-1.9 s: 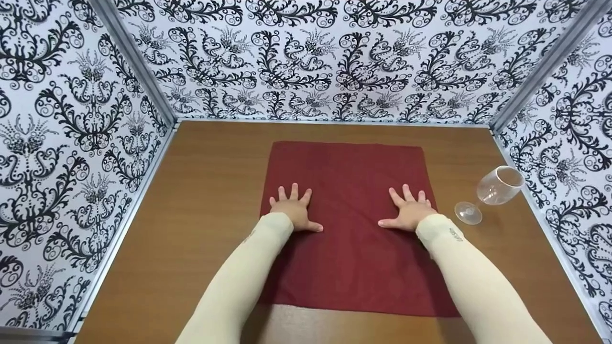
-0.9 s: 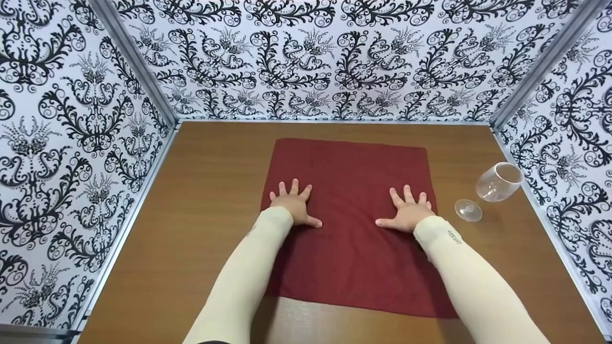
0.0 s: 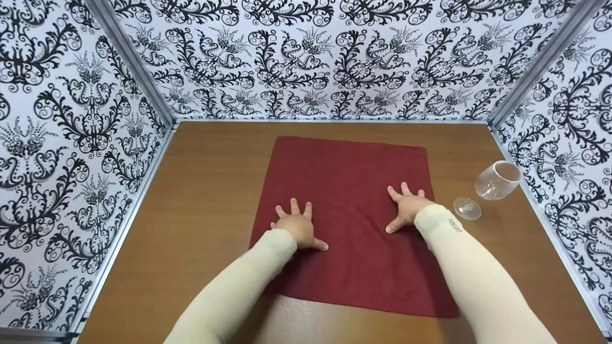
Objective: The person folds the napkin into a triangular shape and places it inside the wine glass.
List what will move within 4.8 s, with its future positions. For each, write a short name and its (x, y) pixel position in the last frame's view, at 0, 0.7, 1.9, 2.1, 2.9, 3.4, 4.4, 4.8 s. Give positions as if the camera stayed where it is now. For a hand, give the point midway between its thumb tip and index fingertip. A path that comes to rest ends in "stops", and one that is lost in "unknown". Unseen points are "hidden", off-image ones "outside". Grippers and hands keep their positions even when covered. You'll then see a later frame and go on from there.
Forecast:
left hand: (320, 227) (316, 216) (314, 214) (314, 220) (312, 219) (310, 216) unknown

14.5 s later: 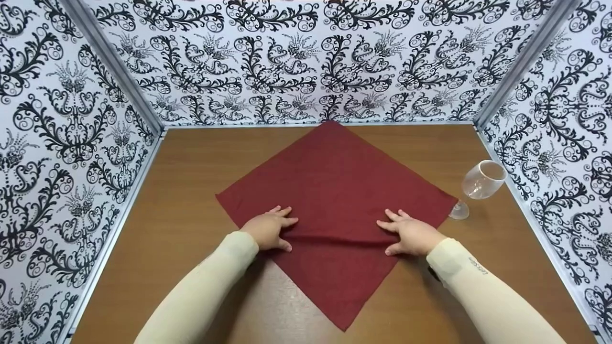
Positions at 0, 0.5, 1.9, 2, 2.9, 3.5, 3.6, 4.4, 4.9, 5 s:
dark red cloth napkin: (336, 209) (335, 208) (334, 195) (335, 196) (335, 202) (335, 201) (335, 201) (334, 195) stops
left hand: (297, 238) (283, 236) (308, 226) (309, 227) (305, 234) (297, 231) (296, 229) (312, 229) (311, 244) (314, 246)
right hand: (383, 241) (389, 239) (368, 229) (367, 230) (370, 238) (376, 232) (376, 231) (364, 227) (366, 249) (364, 251)

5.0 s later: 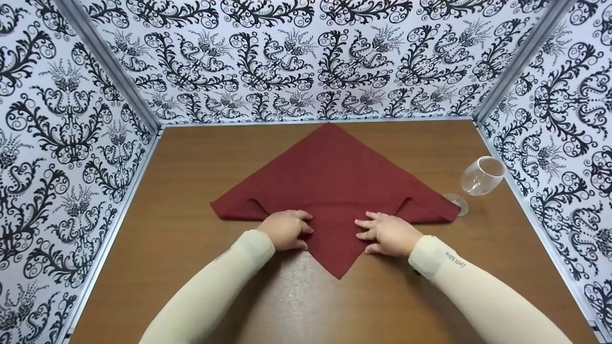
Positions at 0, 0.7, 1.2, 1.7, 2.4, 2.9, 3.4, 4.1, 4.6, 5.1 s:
left hand: (312, 244) (326, 251) (329, 243) (327, 218) (325, 207) (324, 212) (324, 214) (326, 221) (327, 205) (326, 208)
right hand: (363, 248) (350, 261) (349, 241) (348, 222) (348, 208) (346, 214) (347, 217) (349, 223) (347, 208) (345, 207)

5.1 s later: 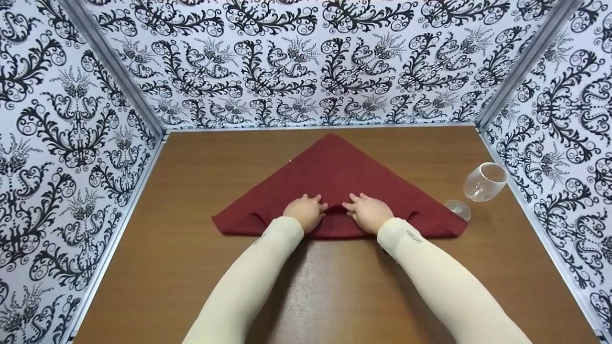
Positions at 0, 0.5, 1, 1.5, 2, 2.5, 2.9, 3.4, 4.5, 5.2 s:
dark red cloth napkin: (337, 198) (336, 198) (336, 198) (336, 200) (337, 205) (337, 204) (337, 204) (336, 205) (337, 213) (337, 213)
left hand: (328, 214) (327, 214) (328, 214) (328, 216) (328, 221) (328, 198) (326, 207) stops
right hand: (347, 213) (347, 213) (347, 213) (347, 215) (349, 220) (348, 198) (349, 205) stops

